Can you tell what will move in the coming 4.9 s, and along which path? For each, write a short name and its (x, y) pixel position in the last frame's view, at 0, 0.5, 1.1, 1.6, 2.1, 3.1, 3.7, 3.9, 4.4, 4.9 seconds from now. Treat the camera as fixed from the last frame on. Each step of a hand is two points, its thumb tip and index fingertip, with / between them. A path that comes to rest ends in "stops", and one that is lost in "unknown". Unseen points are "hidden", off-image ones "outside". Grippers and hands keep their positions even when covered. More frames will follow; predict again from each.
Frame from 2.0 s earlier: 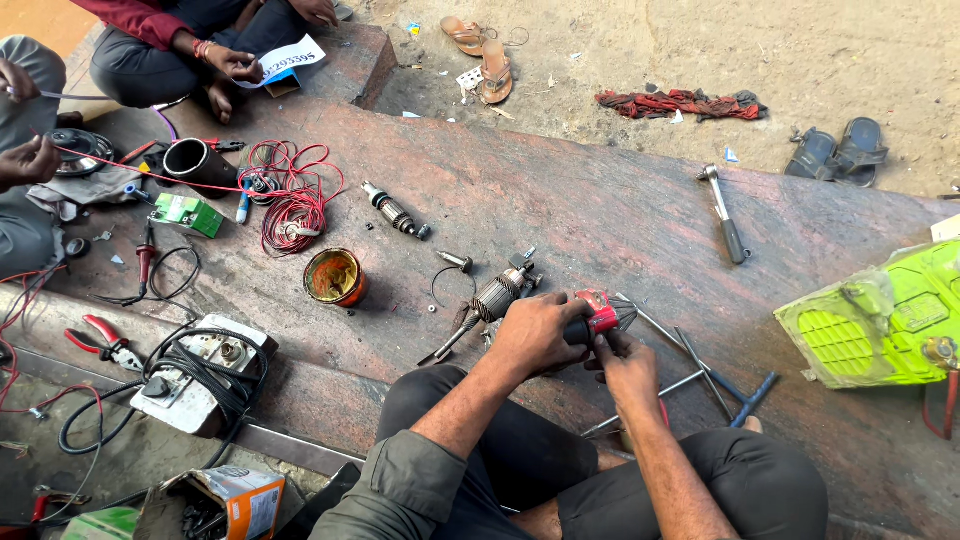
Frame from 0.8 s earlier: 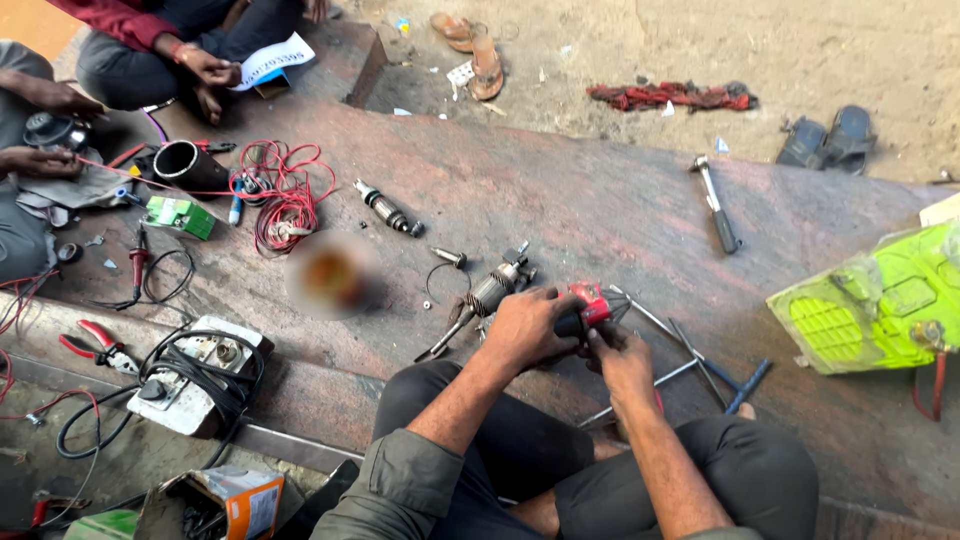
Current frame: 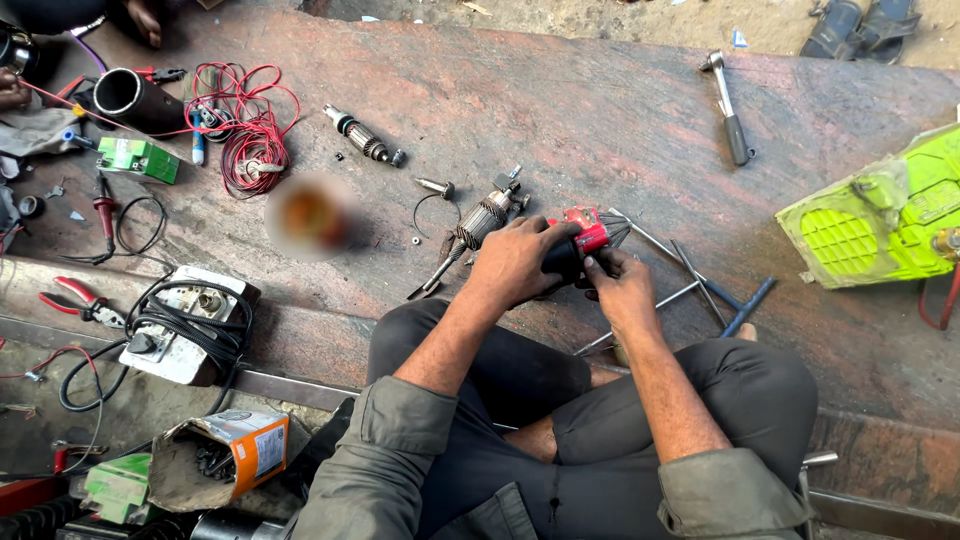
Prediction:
red and black starter motor: (570, 247) (567, 249) (568, 245) (565, 244) (559, 248) stops
silver T-handle socket wrench: (666, 300) (666, 300) (666, 300) (666, 300) (666, 300) (686, 251) (684, 234) (684, 230) stops
left hand: (556, 280)/(573, 227) (557, 275)/(570, 228) (567, 274)/(574, 230) (566, 270)/(574, 227) (556, 266)/(572, 221) (569, 253)/(568, 205) (575, 250)/(560, 200) (574, 252)/(561, 200) (546, 269)/(564, 208) (551, 257)/(567, 211)
right hand: (587, 259)/(582, 257) (587, 261)/(582, 258) (584, 258)/(577, 256) (584, 253)/(579, 249) (616, 240)/(612, 245) (745, 215)/(746, 206) (753, 227)/(752, 217) (740, 220)/(748, 209) (733, 213)/(740, 200) (741, 209)/(739, 199)

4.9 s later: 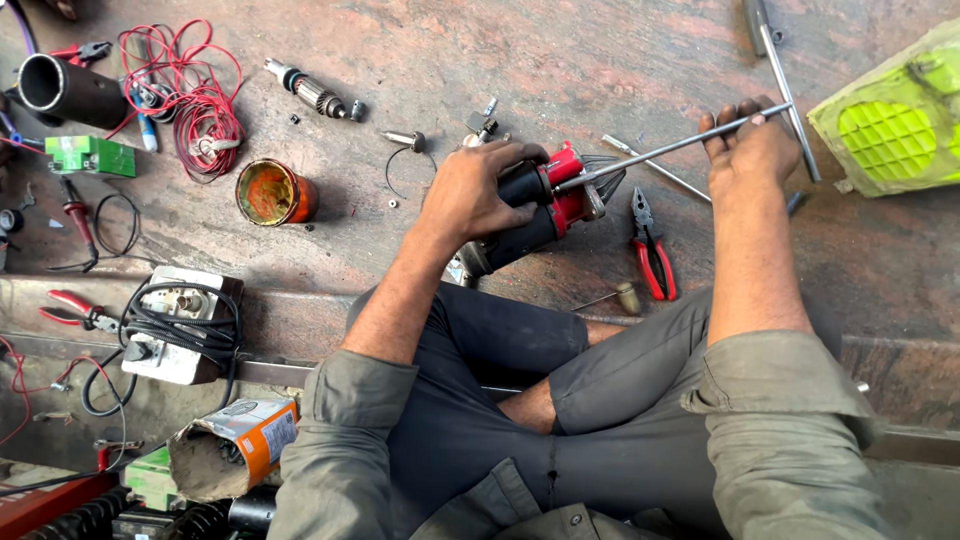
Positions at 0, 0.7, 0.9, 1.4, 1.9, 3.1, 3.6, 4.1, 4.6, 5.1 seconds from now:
silver T-handle socket wrench: (684, 144) (677, 144) (679, 141) (682, 139) (677, 136) (684, 136) (720, 156) (647, 221) (653, 188) (653, 188)
left hand: (528, 211)/(541, 154) (539, 206)/(543, 153) (538, 206)/(542, 154) (543, 204)/(537, 153) (550, 204)/(536, 155) (549, 204)/(534, 156) (556, 204)/(537, 157) (532, 224)/(514, 157) (523, 232)/(508, 182) (528, 246)/(515, 192)
right hand: (757, 115)/(754, 103) (749, 120)/(744, 102) (751, 116)/(750, 97) (749, 111)/(753, 95) (731, 111)/(739, 96) (748, 98)/(742, 103) (792, 129)/(782, 118) (660, 166)/(668, 159) (562, 223)/(569, 215) (569, 240)/(565, 247)

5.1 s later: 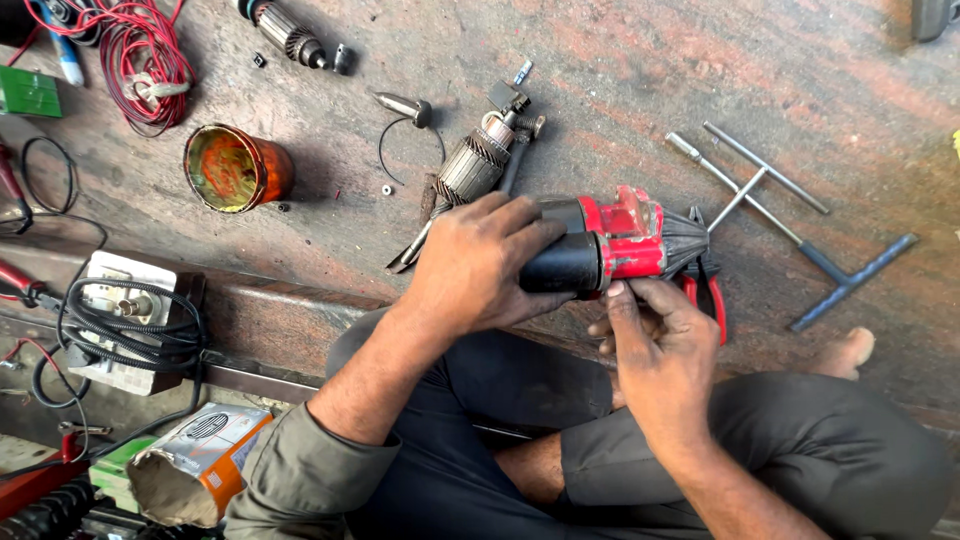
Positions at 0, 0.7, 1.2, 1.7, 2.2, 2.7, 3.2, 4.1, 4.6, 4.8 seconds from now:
left hand: (561, 301)/(553, 229) (573, 287)/(586, 206) (574, 282)/(614, 215) (573, 278)/(608, 202) (571, 272)/(605, 195) (574, 274)/(612, 197) (579, 267)/(615, 192) (583, 264)/(610, 185) stops
right hand: (614, 291)/(606, 294) (612, 277)/(608, 272) (622, 265)/(612, 264) (623, 262)/(614, 256) (621, 252)/(613, 259) (630, 251)/(623, 248) (626, 245)/(612, 248) (625, 246)/(617, 236) stops

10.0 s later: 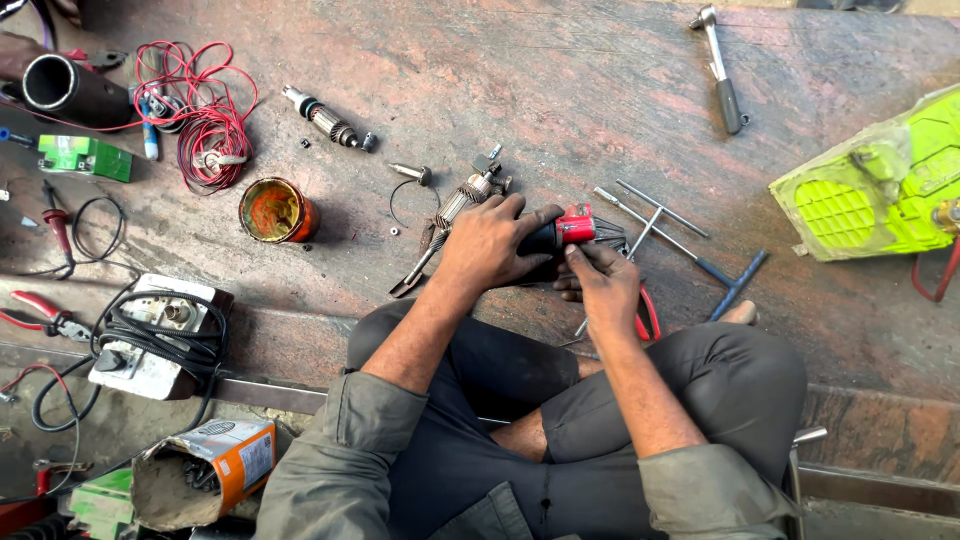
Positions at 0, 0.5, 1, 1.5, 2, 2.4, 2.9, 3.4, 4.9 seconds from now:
left hand: (544, 259)/(558, 205) (545, 258)/(552, 202) (550, 257)/(557, 201) (532, 245)/(545, 199) (549, 293)/(552, 222) (556, 296)/(534, 242) (555, 279)/(570, 235) (529, 254)/(536, 199) (530, 254)/(544, 197)
right hand: (571, 250)/(567, 253) (566, 249)/(559, 248) (569, 243)/(559, 248) (543, 263)/(571, 243) (553, 282)/(574, 262) (571, 277)/(583, 256) (578, 276)/(583, 246) (547, 254)/(553, 239) (566, 242)/(560, 240)

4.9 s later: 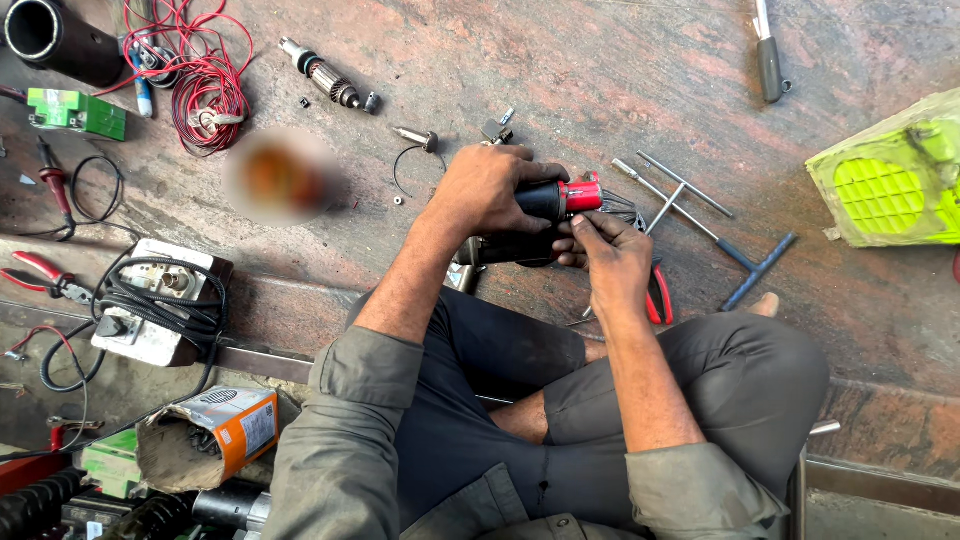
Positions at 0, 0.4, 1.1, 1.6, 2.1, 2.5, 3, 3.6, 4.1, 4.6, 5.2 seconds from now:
right hand: (580, 218)/(572, 215) (574, 217)/(568, 219) (577, 217)/(571, 216) (577, 214)/(572, 215) (577, 214)/(574, 214) (578, 217)/(574, 215) (573, 220)/(574, 217) (563, 229)/(565, 213) (569, 224)/(562, 221) (576, 216)/(570, 225) (574, 216)/(572, 218)

